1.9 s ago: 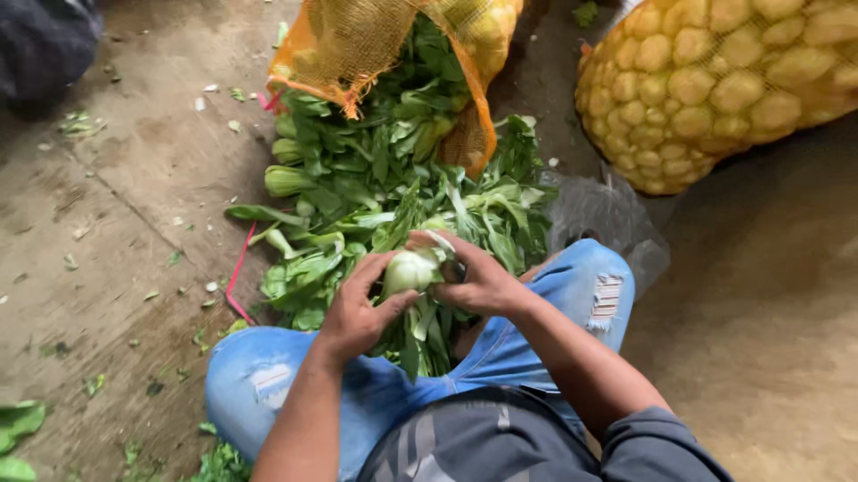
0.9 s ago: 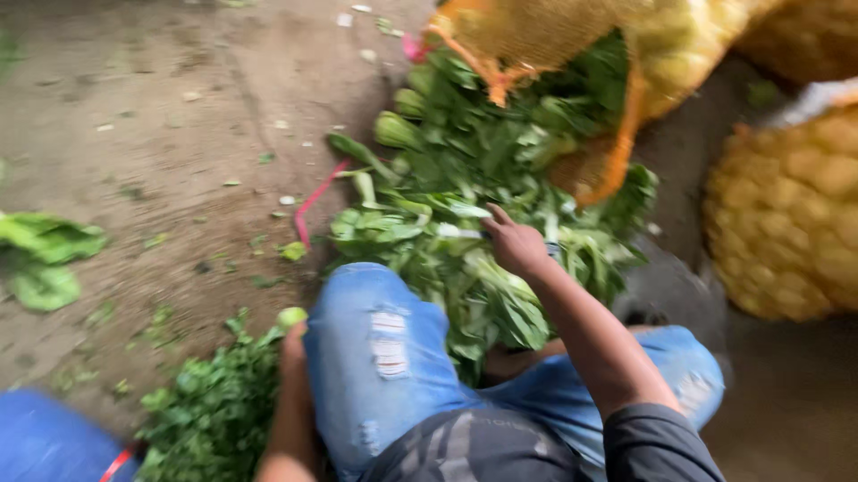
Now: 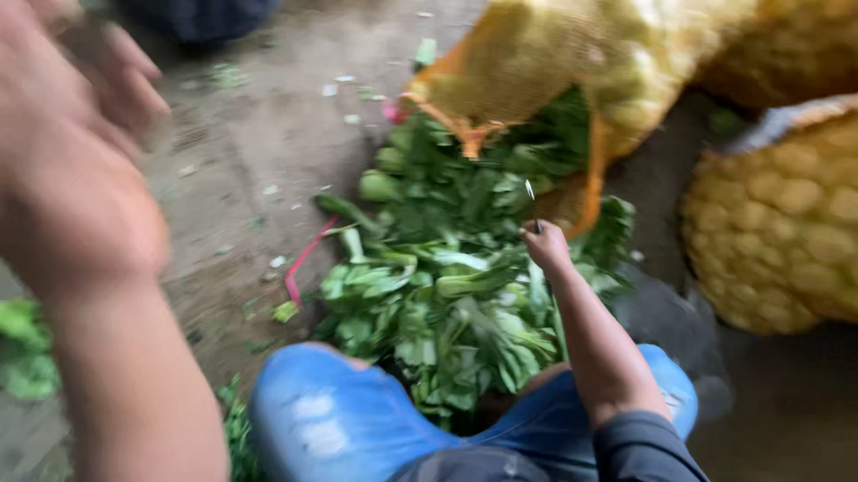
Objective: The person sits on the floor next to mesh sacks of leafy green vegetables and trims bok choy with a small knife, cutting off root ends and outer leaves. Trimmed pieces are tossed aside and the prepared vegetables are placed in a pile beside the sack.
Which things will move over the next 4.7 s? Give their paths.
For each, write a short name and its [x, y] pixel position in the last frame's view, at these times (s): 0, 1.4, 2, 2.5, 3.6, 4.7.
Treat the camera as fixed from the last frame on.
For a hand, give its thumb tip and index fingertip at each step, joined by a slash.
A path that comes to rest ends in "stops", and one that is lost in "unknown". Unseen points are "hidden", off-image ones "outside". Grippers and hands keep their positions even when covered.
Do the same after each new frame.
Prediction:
small knife: [532, 204] [593, 241] [582, 283] [571, 324] [509, 336] hidden
large leafy bok choy: hidden [489, 240] [451, 304] [465, 282] [491, 334] [549, 281]
left hand: [140, 113]/[131, 63] [442, 241]/[442, 252] [455, 269]/[441, 265] [480, 311]/[445, 245] [491, 364]/[486, 293] [535, 259]/[515, 241]
right hand: [513, 226]/[521, 226] [559, 276]/[554, 262] [491, 367]/[484, 331] [564, 329]/[561, 305] [540, 340]/[533, 313] [534, 296]/[542, 268]

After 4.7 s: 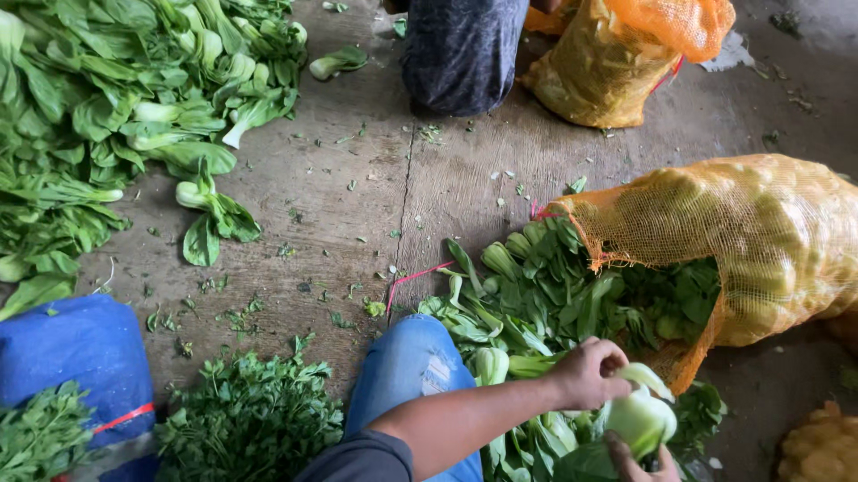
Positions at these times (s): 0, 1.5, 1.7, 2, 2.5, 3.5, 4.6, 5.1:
small knife: hidden hidden hidden [562, 380] [618, 415] [573, 417] [573, 421] [615, 448]
round-based bok choy: [491, 372] [493, 383] [489, 379] [527, 382] [549, 371] [566, 395] [567, 407] [551, 390]
right hand: [611, 431]/[627, 411] [490, 389]/[511, 387] [474, 387]/[505, 378] [533, 400]/[536, 372] [579, 419]/[582, 397] [590, 435]/[600, 403] [589, 445]/[595, 417] [584, 441]/[603, 407]

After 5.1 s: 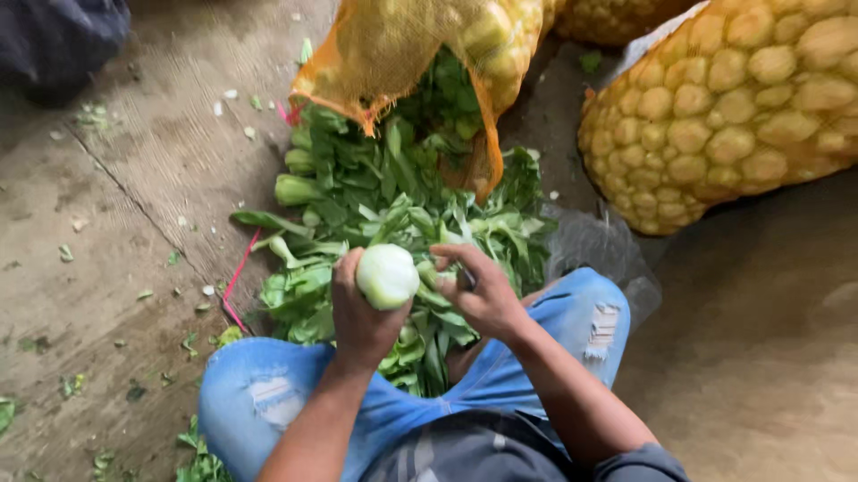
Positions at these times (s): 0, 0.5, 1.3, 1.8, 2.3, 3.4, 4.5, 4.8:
small knife: [464, 272] hidden hidden hidden hidden hidden [419, 269] [415, 265]
round-based bok choy: [386, 278] [413, 277] [389, 213] [93, 450] hidden hidden hidden hidden
long-stalked bok choy: hidden hidden hidden hidden hidden [397, 146] [395, 252] [397, 258]
left hand: [413, 286]/[358, 251] [392, 278]/[402, 252] [368, 224]/[378, 198] [32, 455]/[54, 426] outside [337, 228]/[324, 210] [414, 281]/[384, 224] [415, 285]/[385, 231]
right hand: [441, 289]/[435, 250] [432, 317]/[426, 249] [406, 227]/[387, 191] [409, 248]/[409, 231] [419, 201]/[428, 198] [393, 140]/[407, 126] [442, 276]/[432, 243] [436, 272]/[428, 249]

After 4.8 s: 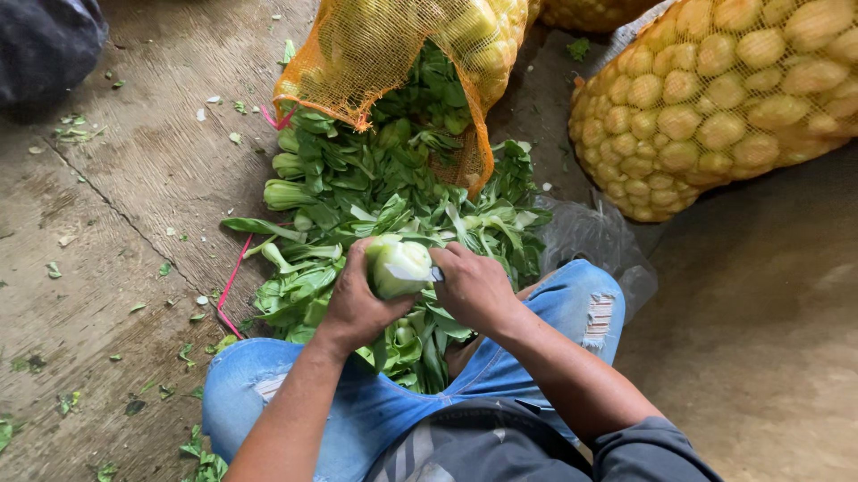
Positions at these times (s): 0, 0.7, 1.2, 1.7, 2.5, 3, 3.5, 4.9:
small knife: [417, 273] [454, 271] [440, 275] [462, 250] [397, 164] [442, 209] [299, 213] [413, 217]
long-stalked bok choy: [398, 268] [393, 258] [404, 258] [378, 251] [263, 226] outside hidden hidden
green ribbed bok choy: [286, 194] [286, 194] [286, 194] [286, 194] [286, 194] [286, 194] [286, 194] [369, 223]
left hand: [418, 296]/[384, 240] [421, 281]/[379, 238] [409, 285]/[387, 239] [366, 246]/[354, 218] [241, 230]/[275, 185] outside outside [379, 238]/[350, 205]
right hand: [440, 280]/[431, 257] [429, 276]/[439, 241] [429, 281]/[433, 239] [443, 272]/[449, 218] [375, 200]/[350, 177] [426, 226]/[428, 230] [312, 212]/[308, 203] [396, 252]/[389, 228]

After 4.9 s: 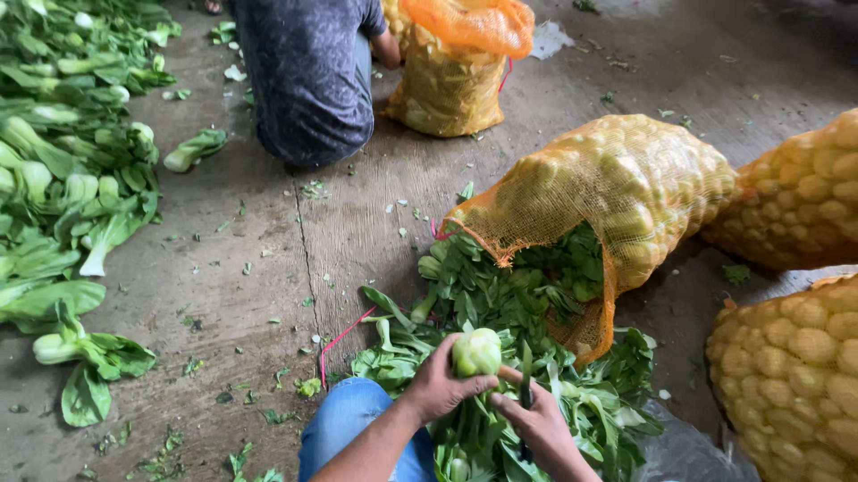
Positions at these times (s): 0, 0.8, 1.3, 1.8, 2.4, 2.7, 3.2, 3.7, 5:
small knife: [526, 375] [475, 397] [476, 402] [496, 400] [514, 416] [524, 425] [531, 435] [561, 403] [526, 421]
green ribbed bok choy: [476, 356] [467, 365] [469, 382] [463, 385] [474, 393] [483, 399] [488, 416] [527, 398] [471, 381]
left hand: [492, 382]/[477, 339] [485, 386]/[461, 340] [483, 397]/[464, 355] [483, 407]/[466, 360] [493, 421]/[485, 365] [497, 433]/[496, 377] [499, 441]/[498, 406] [525, 440]/[520, 374] [488, 408]/[464, 361]
right hand: [497, 400]/[498, 373] [495, 410]/[497, 375] [492, 410]/[491, 387] [514, 394]/[515, 383] [480, 426]/[496, 376] [502, 443]/[514, 387] [509, 455]/[523, 397] [525, 429]/[521, 403] [535, 434]/[549, 391]

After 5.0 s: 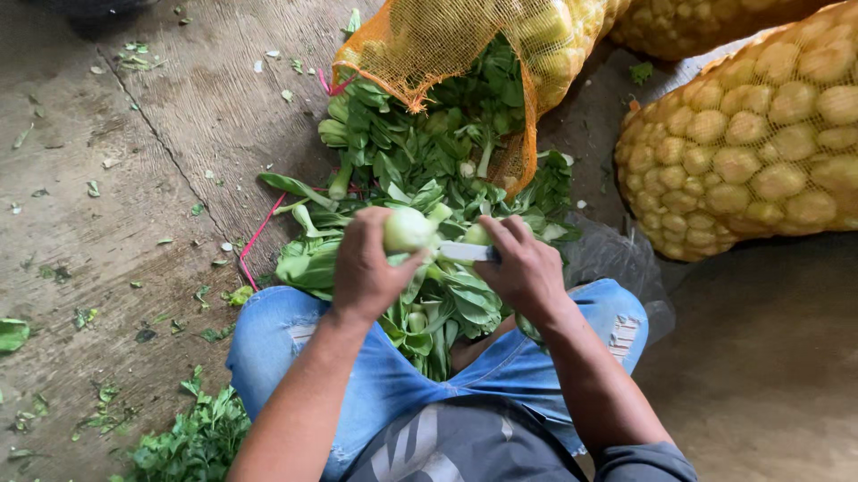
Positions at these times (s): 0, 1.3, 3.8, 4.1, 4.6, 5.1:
small knife: [468, 252] [455, 280] [335, 154] [355, 151] [347, 123] [438, 300]
green ribbed bok choy: [406, 233] [436, 272] hidden hidden hidden hidden
bunch of small bok choy: [335, 127] [335, 127] [335, 127] [341, 129] [331, 129] [405, 293]
left hand: [429, 251]/[392, 211] [441, 301]/[432, 248] [142, 265]/[84, 240] [311, 260]/[295, 234] [333, 246]/[321, 224] [363, 270]/[348, 247]
right hand: [478, 261]/[486, 217] [472, 277]/[457, 249] [340, 166]/[348, 124] [372, 150]/[366, 120] [376, 139]/[367, 126] [458, 309]/[439, 281]

